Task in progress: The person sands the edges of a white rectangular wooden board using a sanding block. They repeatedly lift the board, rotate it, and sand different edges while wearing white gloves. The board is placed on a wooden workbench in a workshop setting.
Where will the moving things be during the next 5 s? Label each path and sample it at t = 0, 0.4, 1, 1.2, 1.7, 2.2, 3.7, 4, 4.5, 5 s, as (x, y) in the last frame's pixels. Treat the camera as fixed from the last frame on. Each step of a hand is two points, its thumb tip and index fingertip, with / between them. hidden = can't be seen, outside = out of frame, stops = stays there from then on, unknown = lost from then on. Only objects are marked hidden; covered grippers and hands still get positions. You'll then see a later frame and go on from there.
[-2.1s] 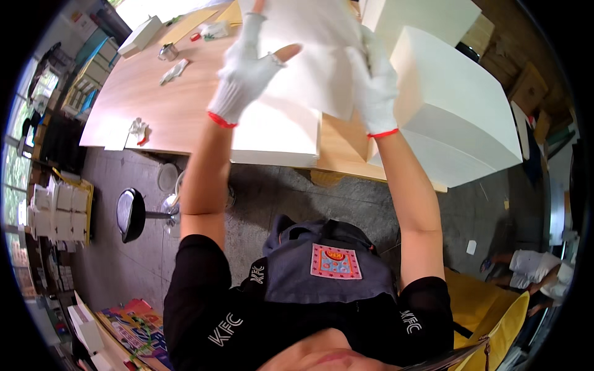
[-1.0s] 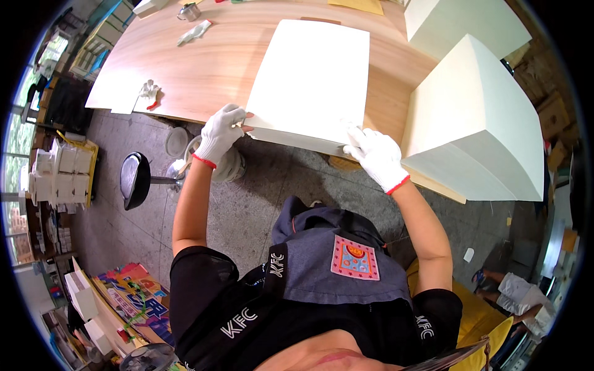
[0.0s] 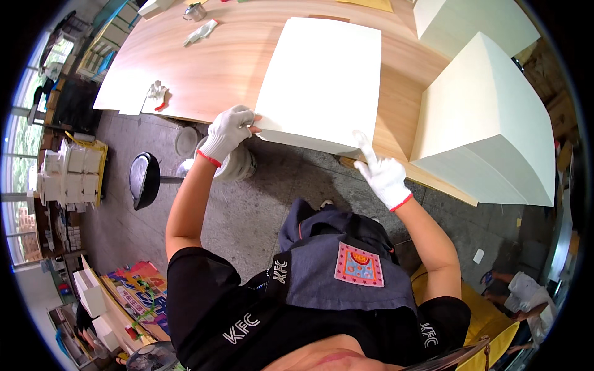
batch of white paper sheets: (325, 79) (349, 57) stops
left hand: (255, 130)/(254, 119) (255, 132)/(250, 118) (527, 150)/(542, 148) (539, 155)/(543, 149) (543, 162)/(544, 157) (540, 167)/(547, 157) (546, 164)/(548, 159) (536, 167)/(540, 158) stops
right hand: (361, 163)/(359, 133) (350, 165)/(353, 128) (548, 184)/(544, 194) (550, 174)/(552, 181) (559, 177)/(546, 177) stops

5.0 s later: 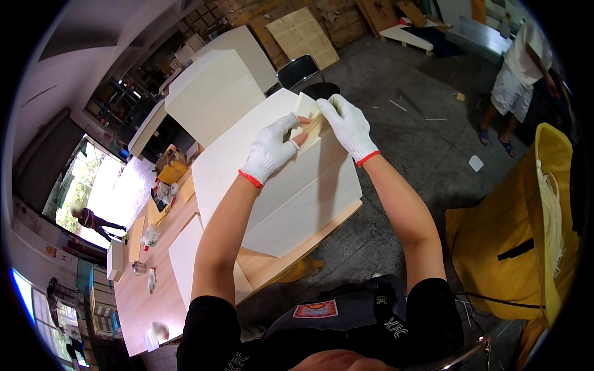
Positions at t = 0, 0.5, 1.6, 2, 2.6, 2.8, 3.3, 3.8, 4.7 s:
batch of white paper sheets: (246, 144) (247, 144) (246, 143) (245, 143) (245, 143) (245, 143) (246, 143) (245, 142) (143, 176)
left hand: (302, 135)/(303, 125) (308, 140)/(304, 127) (305, 138)/(304, 127) (304, 141)/(302, 125) (306, 139)/(304, 126) (307, 139)/(303, 126) (299, 132)/(305, 121) (306, 140)/(303, 125) (125, 154)/(127, 143)
right hand: (320, 101)/(327, 112) (320, 101)/(327, 111) (322, 100)/(330, 113) (323, 101)/(329, 114) (322, 102)/(330, 114) (322, 102)/(331, 114) (322, 102)/(330, 115) (322, 103)/(329, 114) (231, 237)/(221, 215)

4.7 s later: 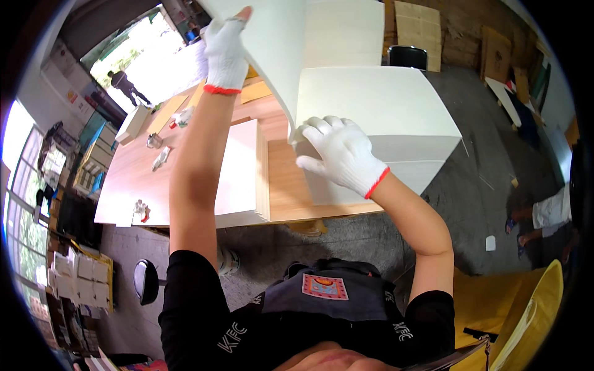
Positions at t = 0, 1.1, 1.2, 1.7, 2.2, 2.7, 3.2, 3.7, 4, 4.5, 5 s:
batch of white paper sheets: (274, 42) (167, 127) (199, 135) (216, 161) (213, 173) (216, 175) (218, 175) (219, 175) (218, 174) (219, 174) (245, 152)
left hand: (241, 15)/(247, 7) (171, 120)/(171, 110) (186, 127)/(168, 104) (191, 194)/(190, 186) (199, 222)/(198, 210) (199, 222)/(197, 217) (198, 222)/(197, 219) (193, 223)/(194, 221) (194, 223)/(195, 221) (198, 221)/(198, 219) (242, 159)/(245, 138)
right hand: (305, 161)/(308, 134) (232, 134)/(214, 111) (242, 119)/(240, 97) (253, 160)/(257, 152) (260, 214)/(252, 191) (264, 213)/(256, 199) (265, 212)/(259, 203) (266, 213)/(261, 204) (266, 214)/(261, 204) (277, 222)/(266, 204) (335, 171)/(337, 146)

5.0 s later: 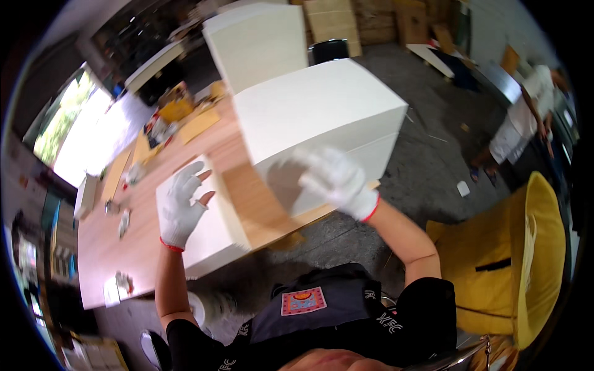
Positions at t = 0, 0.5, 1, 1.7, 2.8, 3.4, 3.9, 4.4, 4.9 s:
batch of white paper sheets: (316, 107) (316, 107) (306, 93) stops
left hand: (211, 194)/(208, 172) (350, 97)/(359, 93) (364, 97)/(369, 91) (369, 102)/(371, 86) (369, 111)/(368, 97) stops
right hand: (306, 177)/(302, 153) (384, 98)/(397, 99) (395, 80)/(389, 95) (395, 82)/(390, 97) stops

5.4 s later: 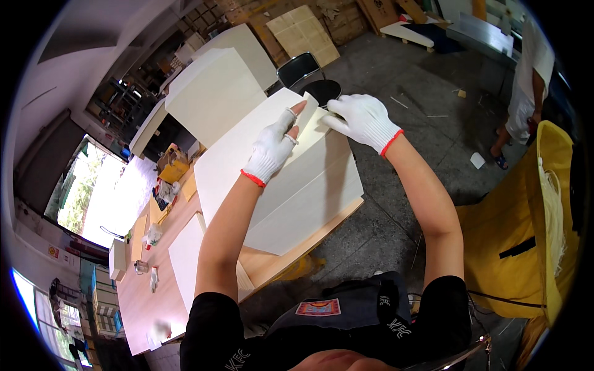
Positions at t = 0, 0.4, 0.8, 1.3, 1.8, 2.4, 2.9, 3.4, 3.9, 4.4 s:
batch of white paper sheets: (248, 143) (246, 142) (246, 142) (247, 142) (246, 142) (247, 142) (247, 143) (226, 127) (142, 210) (129, 249)
left hand: (296, 127)/(303, 113) (294, 131)/(304, 125) (307, 138)/(304, 124) (307, 137)/(305, 126) (298, 130)/(305, 120) (302, 129)/(307, 121) (307, 144)/(312, 120) (236, 116)/(225, 120) (123, 228)/(120, 218) (129, 254)/(127, 240)
right hand: (325, 118)/(339, 113) (321, 99)/(329, 113) (325, 101)/(329, 113) (322, 101)/(331, 114) (323, 102)/(332, 115) (322, 103)/(330, 115) (323, 103)/(331, 112) (254, 178)/(260, 150) (236, 239)/(216, 213) (187, 247)/(161, 233)

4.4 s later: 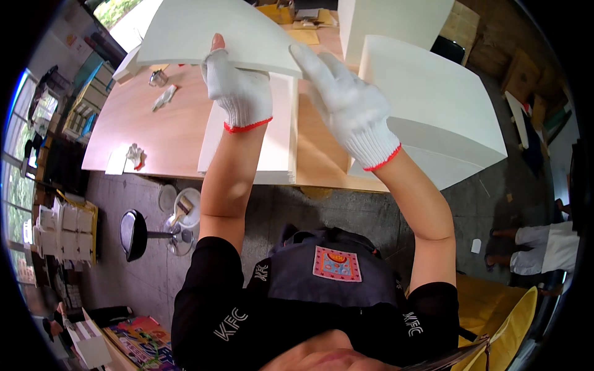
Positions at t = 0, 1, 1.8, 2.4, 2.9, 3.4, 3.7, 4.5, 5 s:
batch of white paper sheets: (223, 32) (244, 121) (244, 120) (245, 121) (247, 121) (245, 120) (246, 120) (308, 115) (308, 115)
batch of white paper sheets: (436, 88) (436, 88) (436, 88) (436, 88) (436, 88) (436, 88) (436, 88) (436, 88) (414, 71)
left hand: (214, 40)/(220, 24) (215, 167)/(212, 155) (210, 173)/(209, 163) (209, 173)/(205, 166) (210, 172)/(209, 164) (208, 171)/(204, 167) (207, 173)/(205, 169) (322, 115)/(339, 91) (470, 118)/(477, 113)
right hand: (314, 95)/(305, 52) (291, 142)/(310, 126) (298, 170)/(288, 157) (297, 173)/(295, 162) (299, 173)/(296, 164) (297, 172)/(294, 163) (299, 174)/(293, 164) (495, 137)/(508, 127) (498, 118)/(498, 125)

